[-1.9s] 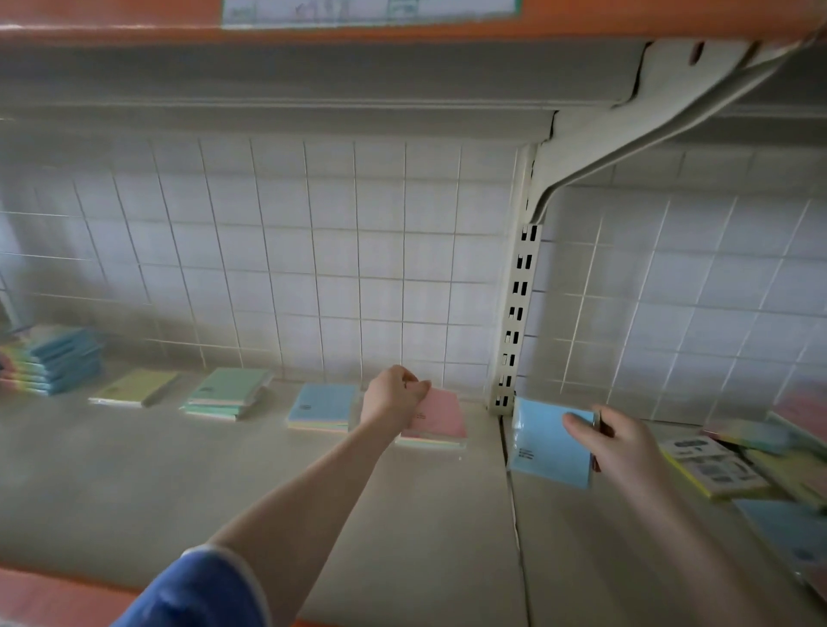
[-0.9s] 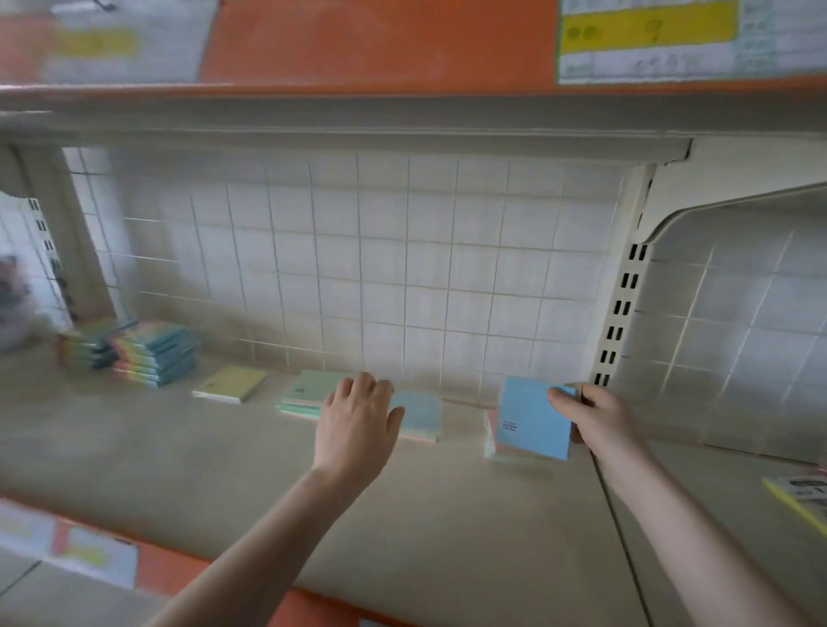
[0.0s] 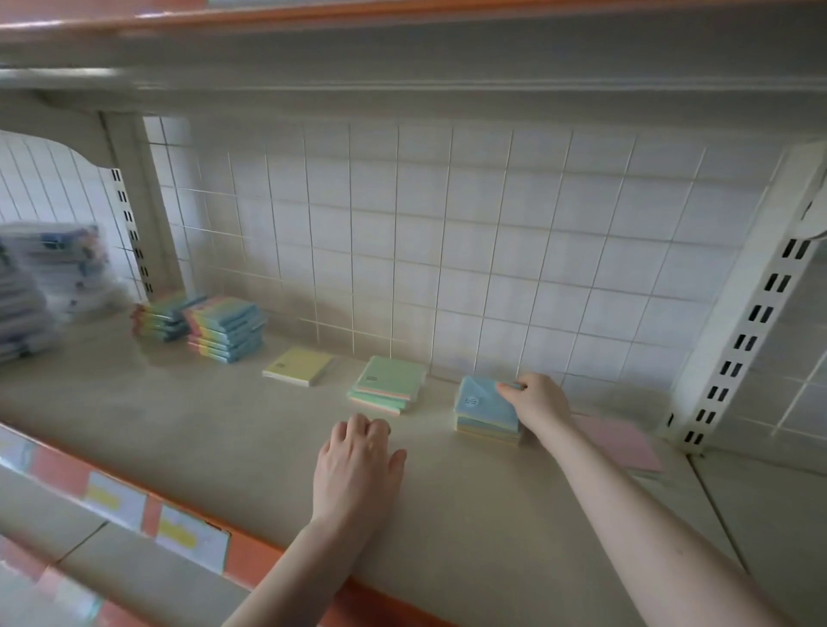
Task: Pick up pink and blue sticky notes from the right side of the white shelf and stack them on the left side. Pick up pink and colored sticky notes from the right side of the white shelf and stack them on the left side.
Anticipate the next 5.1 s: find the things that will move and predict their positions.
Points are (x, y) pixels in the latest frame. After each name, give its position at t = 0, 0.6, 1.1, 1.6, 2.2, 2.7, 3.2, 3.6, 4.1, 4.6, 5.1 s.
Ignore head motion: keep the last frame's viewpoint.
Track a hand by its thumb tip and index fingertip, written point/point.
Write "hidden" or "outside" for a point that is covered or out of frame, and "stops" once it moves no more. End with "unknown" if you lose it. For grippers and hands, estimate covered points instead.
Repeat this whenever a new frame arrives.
left hand: (405, 436)/(392, 418) (413, 439)/(400, 422) (524, 488)/(502, 450) outside outside outside outside outside outside outside outside
right hand: (498, 383)/(508, 401) (552, 387)/(554, 394) (801, 577)/(825, 574) outside outside outside outside outside outside outside outside

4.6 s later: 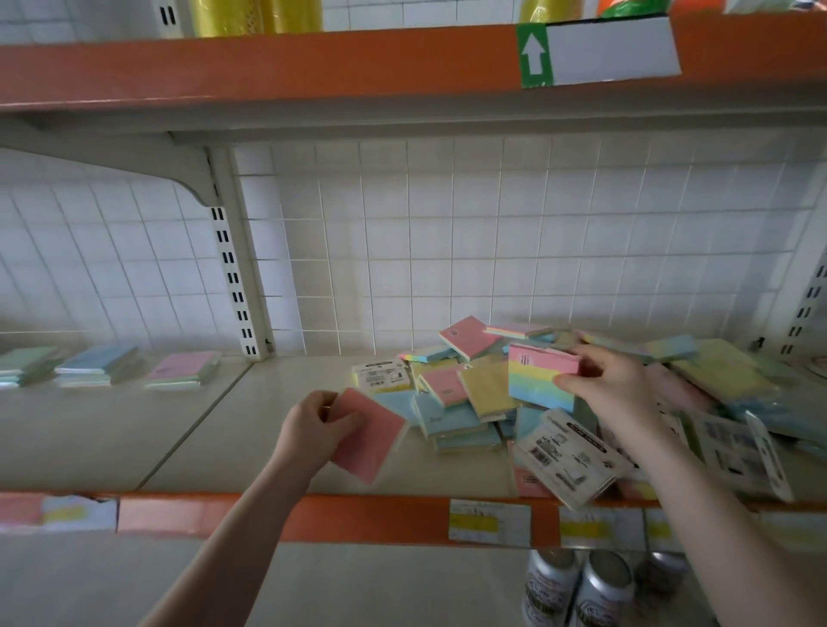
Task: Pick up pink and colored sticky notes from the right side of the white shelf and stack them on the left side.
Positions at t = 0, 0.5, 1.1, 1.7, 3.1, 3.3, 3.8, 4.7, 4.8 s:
pink sticky note pad: (363, 434) (356, 445) (151, 426) (38, 389) (193, 362) stops
rainbow-striped sticky note pad: (543, 376) (531, 382) (360, 362) (229, 368) (244, 375) (234, 365) (88, 340) outside outside
left hand: (359, 416)/(348, 402) (352, 431)/(340, 413) (164, 411)/(146, 411) (38, 372)/(31, 377) (168, 352)/(163, 352) (132, 341)/(134, 341) outside outside outside
right hand: (556, 379)/(556, 348) (535, 395)/(536, 381) (354, 360)/(363, 351) (214, 357)/(224, 346) (230, 360)/(241, 353) (225, 348)/(227, 346) (69, 322)/(70, 324) outside outside

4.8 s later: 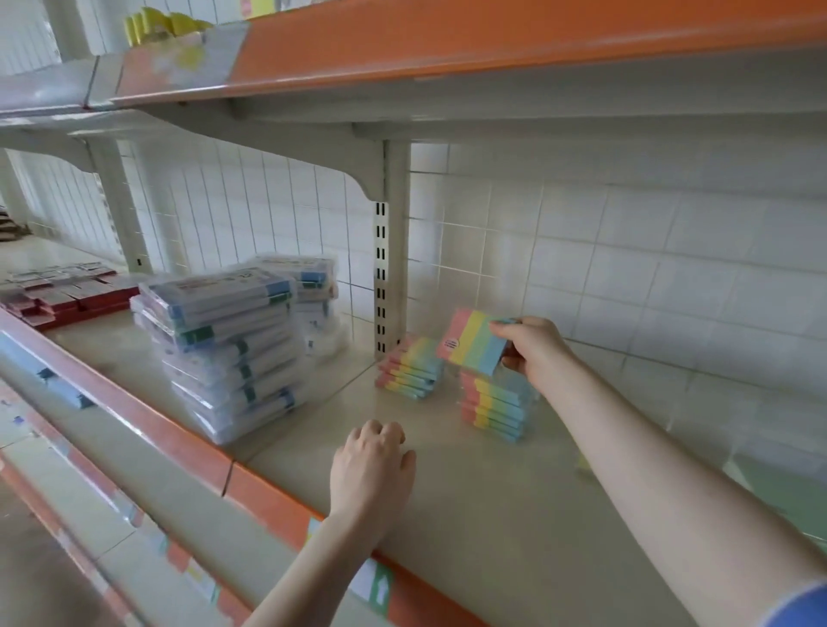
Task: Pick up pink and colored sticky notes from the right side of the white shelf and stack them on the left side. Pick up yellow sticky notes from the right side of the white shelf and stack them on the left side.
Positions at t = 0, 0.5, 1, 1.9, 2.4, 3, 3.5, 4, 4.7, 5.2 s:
rainbow-striped sticky note pad: (474, 341) (426, 345) (428, 352) (412, 345) (418, 349) stops
left hand: (409, 435)/(402, 426) (413, 493)/(400, 474) (395, 466)/(388, 475) (398, 470)/(395, 479) (441, 443)/(432, 427) outside outside unknown
right hand: (487, 326)/(495, 329) (443, 330)/(448, 325) (447, 336)/(452, 348) (402, 356)/(419, 331) (553, 356)/(554, 345) outside unknown

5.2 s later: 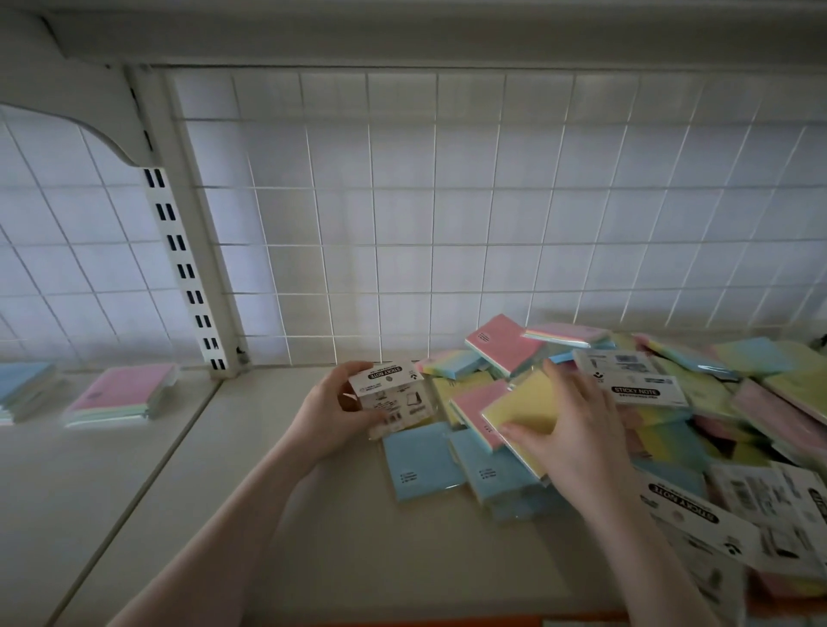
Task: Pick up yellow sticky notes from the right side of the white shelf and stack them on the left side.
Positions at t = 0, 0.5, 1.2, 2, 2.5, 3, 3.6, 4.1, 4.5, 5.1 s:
yellow sticky note pad with dark line: (393, 397) (370, 409) (288, 425) (22, 478) outside outside outside outside outside outside
plain yellow sticky note pad: (532, 419) (527, 426) (418, 422) (165, 436) outside outside outside outside outside outside
left hand: (382, 413)/(375, 367) (331, 398)/(353, 385) (262, 415)/(258, 395) outside outside outside outside outside outside outside
right hand: (499, 425)/(541, 358) (517, 427)/(529, 362) (416, 410)/(420, 396) (208, 423)/(203, 405) (30, 409)/outside outside outside outside outside outside

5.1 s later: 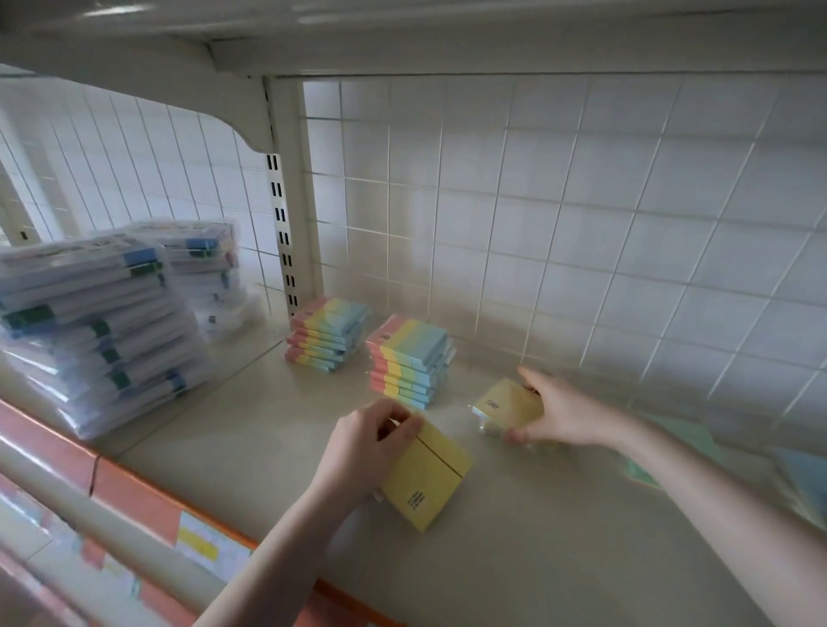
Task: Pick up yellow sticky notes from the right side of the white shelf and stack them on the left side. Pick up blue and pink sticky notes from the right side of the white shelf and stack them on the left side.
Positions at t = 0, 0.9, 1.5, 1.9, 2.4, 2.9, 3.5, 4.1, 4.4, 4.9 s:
yellow sticky note pad with dark line: (423, 473) (492, 413) (518, 411) (518, 413) (524, 408) stops
plain yellow sticky note pad: (509, 403) (543, 417) hidden hidden hidden hidden hidden hidden hidden hidden
left hand: (418, 416)/(417, 423) (501, 353)/(504, 364) (542, 371)/(539, 377) (539, 381)/(535, 387) (550, 377)/(541, 370) (658, 490)/(614, 419) outside unknown
right hand: (498, 440)/(513, 372) (624, 421)/(605, 391) (739, 492)/(714, 455) (754, 500)/(727, 470) outside/(820, 469) outside outside unknown

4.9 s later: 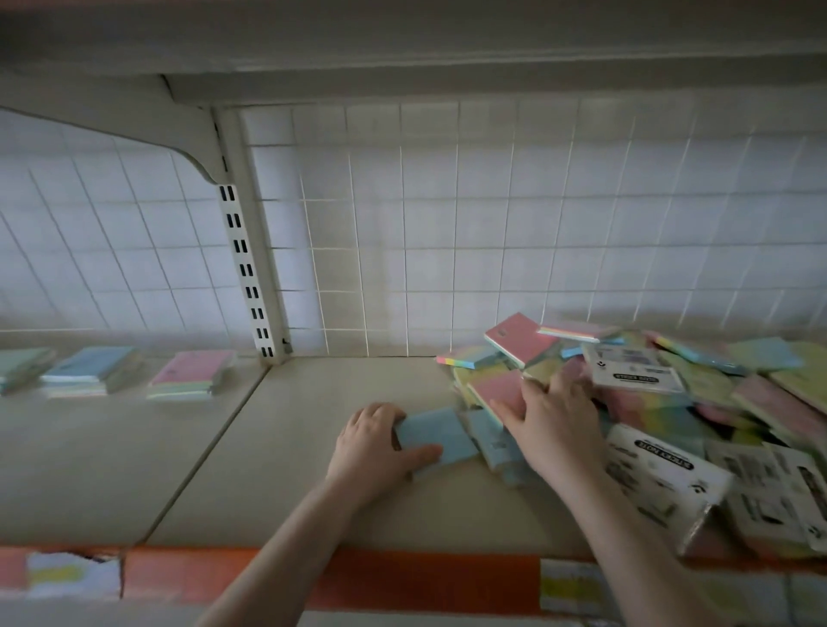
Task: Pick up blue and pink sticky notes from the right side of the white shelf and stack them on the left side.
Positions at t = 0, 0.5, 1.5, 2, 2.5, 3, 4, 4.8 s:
blue sticky note pad: (434, 440) (384, 436) (308, 434) (129, 428) (5, 420) outside (82, 354) (119, 361)
pink sticky note pad: (501, 394) (491, 406) (450, 398) (292, 377) (176, 349) (215, 357) (196, 361) (196, 361)
left hand: (438, 443)/(405, 411) (387, 434)/(348, 409) (307, 433)/(290, 428) (118, 416)/(117, 420) (1, 407)/(3, 411) outside/(8, 412) (74, 336)/(70, 328) (102, 339)/(99, 340)
right hand: (495, 394)/(524, 382) (488, 417)/(490, 399) (464, 396)/(466, 394) (311, 367)/(307, 371) (178, 319)/(168, 320) (206, 332)/(206, 346) (194, 334)/(197, 338) (215, 352)/(216, 356)

